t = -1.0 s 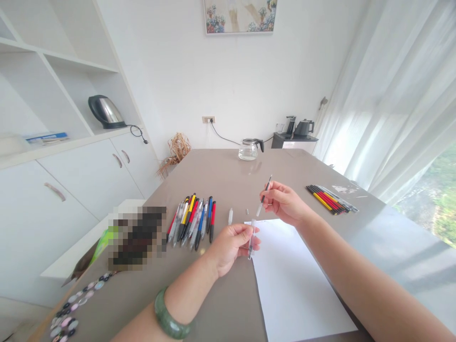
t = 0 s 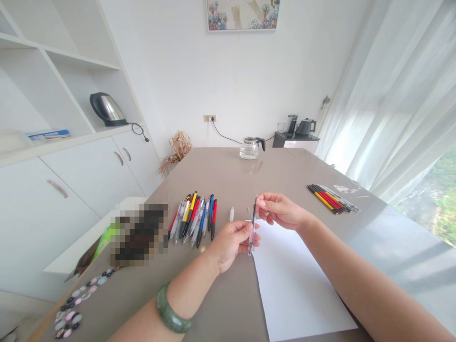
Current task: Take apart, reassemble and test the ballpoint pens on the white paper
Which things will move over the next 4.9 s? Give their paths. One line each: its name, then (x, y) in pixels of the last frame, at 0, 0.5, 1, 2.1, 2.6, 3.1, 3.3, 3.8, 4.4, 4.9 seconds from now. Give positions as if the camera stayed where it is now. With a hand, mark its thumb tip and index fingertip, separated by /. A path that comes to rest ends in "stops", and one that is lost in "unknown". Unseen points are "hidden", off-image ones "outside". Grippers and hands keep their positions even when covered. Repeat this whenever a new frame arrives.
clear ballpoint pen (barrel): (251, 239) (245, 230) (247, 233) (249, 234) stops
pen ink refill: (254, 217) (245, 208) (248, 209) (252, 213) stops
small pen spring: (248, 209) hidden hidden (258, 175) (257, 191) (255, 200) (255, 201) hidden hidden hidden
translucent pen tip section: (232, 214) (232, 214) (232, 214) (232, 214) (232, 214) (232, 214) (232, 214) (232, 214) (258, 177) (269, 184)
left hand: (252, 225)/(259, 229) (245, 218)/(250, 219) (246, 220)/(252, 221) (251, 222)/(257, 226) (253, 223)/(259, 228) (253, 222)/(258, 226) (253, 223)/(259, 227) (251, 223)/(259, 223) (253, 223)/(261, 227) (254, 223)/(261, 226)
right hand: (261, 202)/(260, 209) (253, 206)/(258, 208) (252, 208)/(253, 211) (265, 179)/(259, 178) (263, 189)/(256, 188) (259, 197)/(254, 196) (258, 199)/(255, 198) (241, 204)/(248, 209) (258, 178)/(258, 182) (277, 178)/(277, 176)

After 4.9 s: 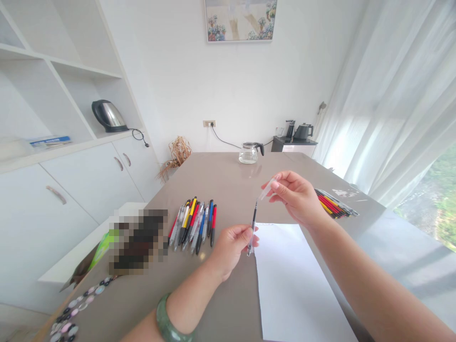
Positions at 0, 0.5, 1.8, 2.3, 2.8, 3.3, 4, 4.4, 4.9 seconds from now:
translucent pen tip section: (266, 190) (262, 197) (253, 212) (255, 212) stops
right hand: (275, 184)/(275, 182) (268, 191)/(267, 190) (256, 207)/(256, 209) (259, 199)/(258, 207) (260, 201)/(261, 207) (261, 201)/(261, 208) (260, 202)/(259, 207) stops

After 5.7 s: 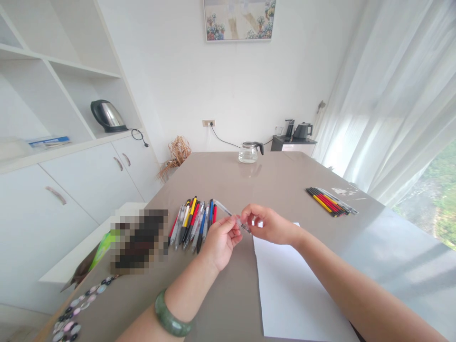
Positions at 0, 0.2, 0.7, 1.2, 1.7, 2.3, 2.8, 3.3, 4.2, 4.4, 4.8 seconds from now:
clear ballpoint pen (barrel): (234, 219) (233, 217) (299, 190) (319, 189) (316, 189) (305, 190) (285, 201) (292, 209) (292, 210) (293, 210) (298, 199)
left hand: (236, 217)/(238, 221) (233, 215)/(236, 220) (280, 303)/(283, 264) unknown
right hand: (252, 228)/(245, 223) (246, 232)/(237, 225) (316, 167)/(305, 170) (338, 171)/(324, 170) (338, 172)/(327, 172) (313, 173)/(310, 171) (279, 208)/(286, 210) (281, 217)/(277, 221) (281, 218)/(277, 223) (281, 218)/(280, 223) (292, 198)/(288, 202)

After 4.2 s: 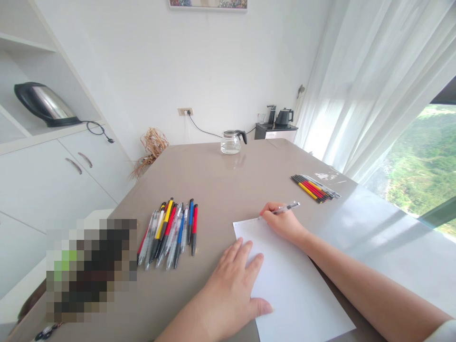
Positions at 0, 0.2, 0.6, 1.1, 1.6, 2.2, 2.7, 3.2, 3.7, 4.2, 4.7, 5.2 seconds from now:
clear ballpoint pen (barrel): (280, 210) (281, 210) (288, 202) hidden hidden (358, 201) (317, 183) (311, 190) stops
red pen with black grip: (195, 228) (195, 228) (195, 228) (195, 228) (195, 228) (195, 228) (195, 228) (195, 228) (195, 228) (195, 228) (196, 217) (231, 219)
right hand: (268, 215)/(264, 220) (268, 214)/(268, 220) (279, 192)/(275, 197) (325, 172)/(309, 185) (360, 169)/(342, 193) (341, 167)/(329, 178) (314, 185)/(316, 185) (309, 194)/(310, 197) (288, 202)/(292, 207) (271, 222)/(280, 229) (272, 223)/(282, 229) (272, 220)/(276, 225)

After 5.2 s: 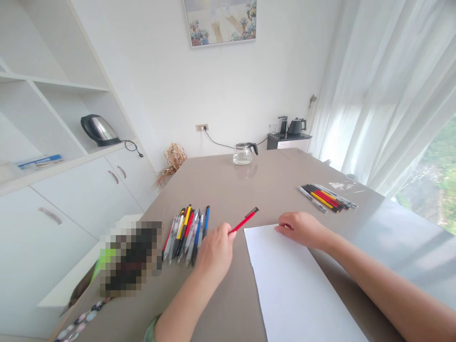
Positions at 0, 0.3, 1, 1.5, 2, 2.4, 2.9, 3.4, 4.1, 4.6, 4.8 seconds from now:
red pen with black grip: (241, 223) (258, 235) (334, 204) (333, 206) (330, 208) (325, 208) (324, 209) (289, 212) (250, 227) stops
left hand: (232, 233)/(231, 238) (248, 245)/(249, 247) unknown
right hand: (280, 226)/(284, 232) (275, 223)/(267, 222) (358, 182)/(343, 184) (351, 183)/(342, 182) (348, 183)/(339, 184) (355, 180)/(336, 186) (348, 183)/(335, 188) (306, 191)/(296, 193) (271, 228)/(268, 235) (269, 231)/(267, 239) (268, 233)/(267, 240)

